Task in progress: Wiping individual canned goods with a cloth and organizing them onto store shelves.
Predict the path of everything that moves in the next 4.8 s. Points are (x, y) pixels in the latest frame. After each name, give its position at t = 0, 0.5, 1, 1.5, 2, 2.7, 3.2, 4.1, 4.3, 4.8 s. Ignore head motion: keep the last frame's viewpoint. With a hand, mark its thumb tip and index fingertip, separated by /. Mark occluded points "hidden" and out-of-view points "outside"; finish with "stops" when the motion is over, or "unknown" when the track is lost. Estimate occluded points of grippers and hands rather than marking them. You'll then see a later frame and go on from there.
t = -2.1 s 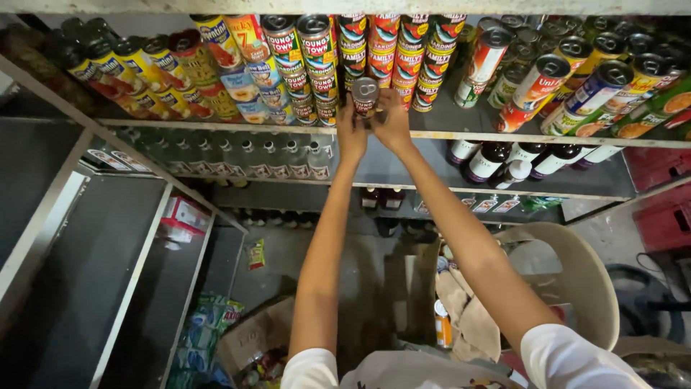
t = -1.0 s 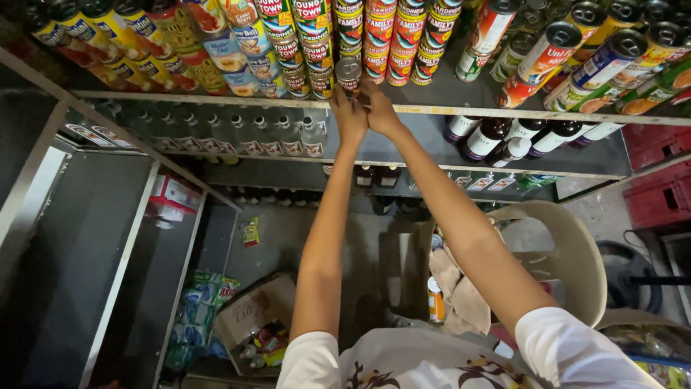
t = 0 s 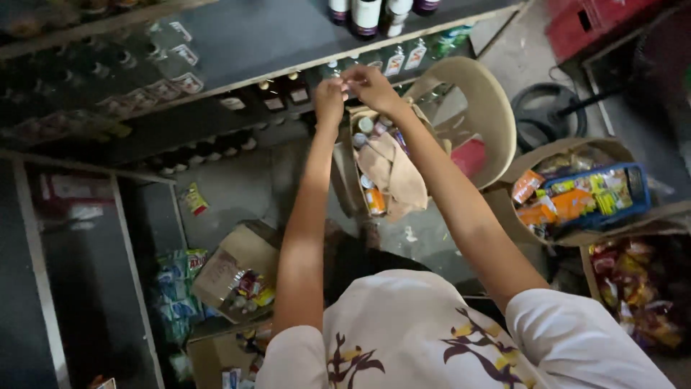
red Young's Town sardine can: hidden hidden hidden hidden hidden (410, 164) (402, 145) (389, 140) hidden hidden
beige wiping cloth: (392, 173) (392, 173) (402, 168) (400, 166) (405, 179) (427, 171) (426, 154) (422, 133) (405, 129) (396, 124)
left hand: (340, 72)/(344, 74) (388, 117)/(392, 118) (408, 141)/(407, 123) (423, 164)/(418, 153) (400, 161)/(393, 157) (410, 141)/(416, 141) (403, 126)/(402, 125) (414, 144)/(394, 120) (417, 144)/(398, 118) (393, 120)/(388, 105)
right hand: (350, 81)/(344, 72) (419, 117)/(417, 109) (416, 151)/(418, 131) (414, 159)/(418, 157) (398, 154)/(420, 138) (421, 163)/(430, 145) (434, 140)/(437, 122) (428, 143)/(417, 128) (421, 143)/(406, 130) (407, 134)/(408, 103)

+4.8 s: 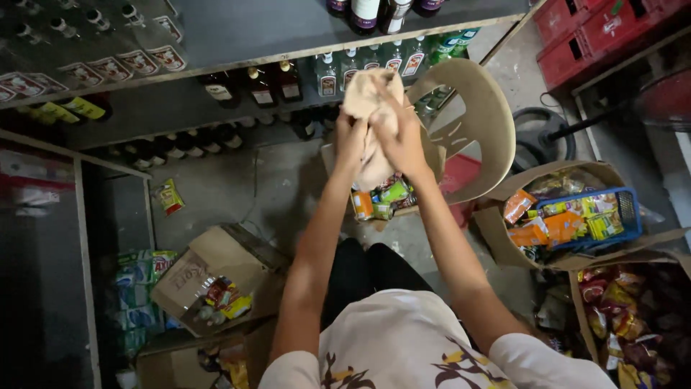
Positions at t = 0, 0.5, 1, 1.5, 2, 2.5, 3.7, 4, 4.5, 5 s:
red Young's Town sardine can: hidden hidden (371, 111) (364, 106) (358, 100) (324, 70) outside outside outside outside
beige wiping cloth: (371, 119) (375, 116) (377, 132) (380, 93) (378, 93) (365, 125) outside outside outside outside
left hand: (366, 111)/(363, 96) (356, 105)/(364, 94) (355, 104)/(364, 107) (354, 111)/(364, 114) (344, 99)/(366, 97) (328, 78)/(323, 62) outside outside outside outside
right hand: (375, 116)/(378, 84) (384, 114)/(381, 90) (367, 126)/(378, 91) (372, 104)/(395, 71) (387, 73)/(387, 52) (347, 81)/(344, 68) outside outside outside outside

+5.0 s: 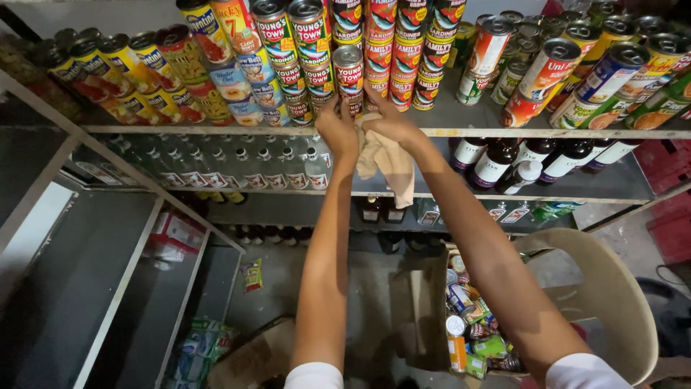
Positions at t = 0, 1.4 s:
beige wiping cloth: (388, 159) (508, 323)
left hand: (345, 98)/(339, 94) (483, 303)/(483, 307)
right hand: (364, 127)/(364, 78) (506, 302)/(511, 291)

